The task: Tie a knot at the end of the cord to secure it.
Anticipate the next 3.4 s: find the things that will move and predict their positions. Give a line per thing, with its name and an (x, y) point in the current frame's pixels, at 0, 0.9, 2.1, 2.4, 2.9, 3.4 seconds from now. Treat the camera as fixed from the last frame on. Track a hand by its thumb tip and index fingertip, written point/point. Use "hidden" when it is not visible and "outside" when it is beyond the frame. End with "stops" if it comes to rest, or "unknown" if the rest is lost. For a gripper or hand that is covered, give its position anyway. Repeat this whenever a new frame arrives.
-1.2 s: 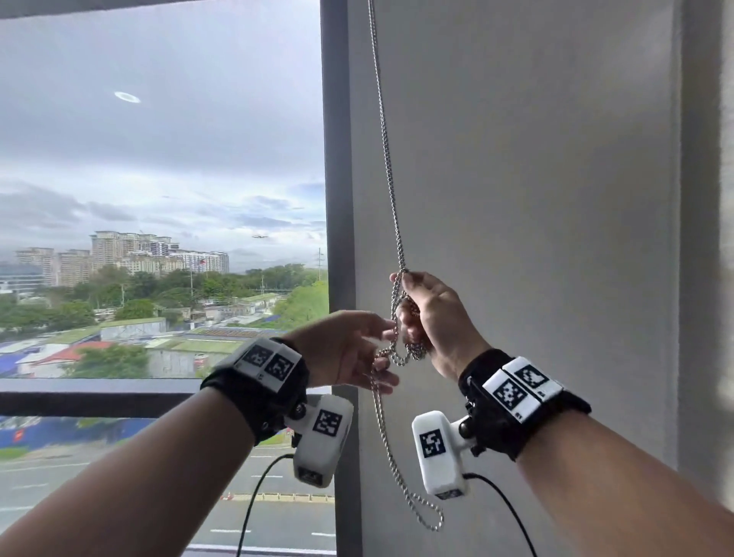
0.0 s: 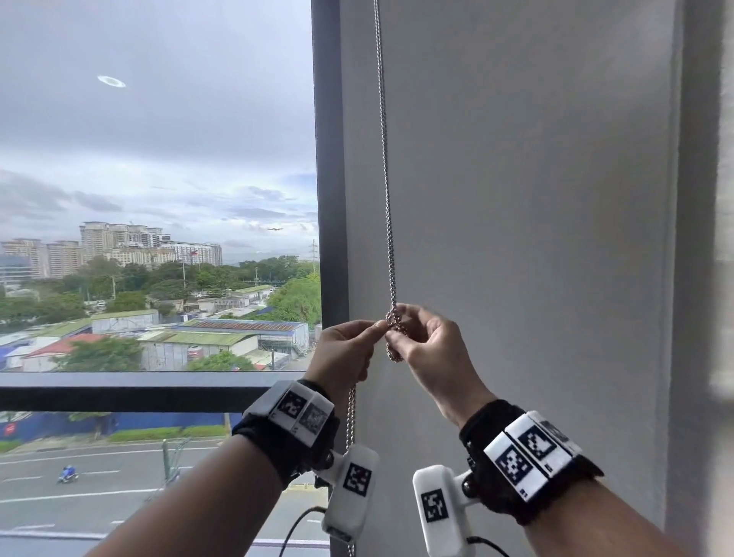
silver beaded blind cord: (393, 322) (393, 335) (385, 338) (376, 332) (359, 325) (358, 323)
left hand: (383, 322)/(389, 332) (388, 344)/(391, 354) (397, 385)/(407, 392) (389, 401)/(393, 408) (367, 394)/(369, 395) (367, 393)/(370, 391)
right hand: (389, 329)/(391, 308) (394, 349)/(399, 323) (389, 366)/(392, 359) (376, 382)/(378, 386) (364, 374)/(364, 377) (361, 372)/(361, 373)

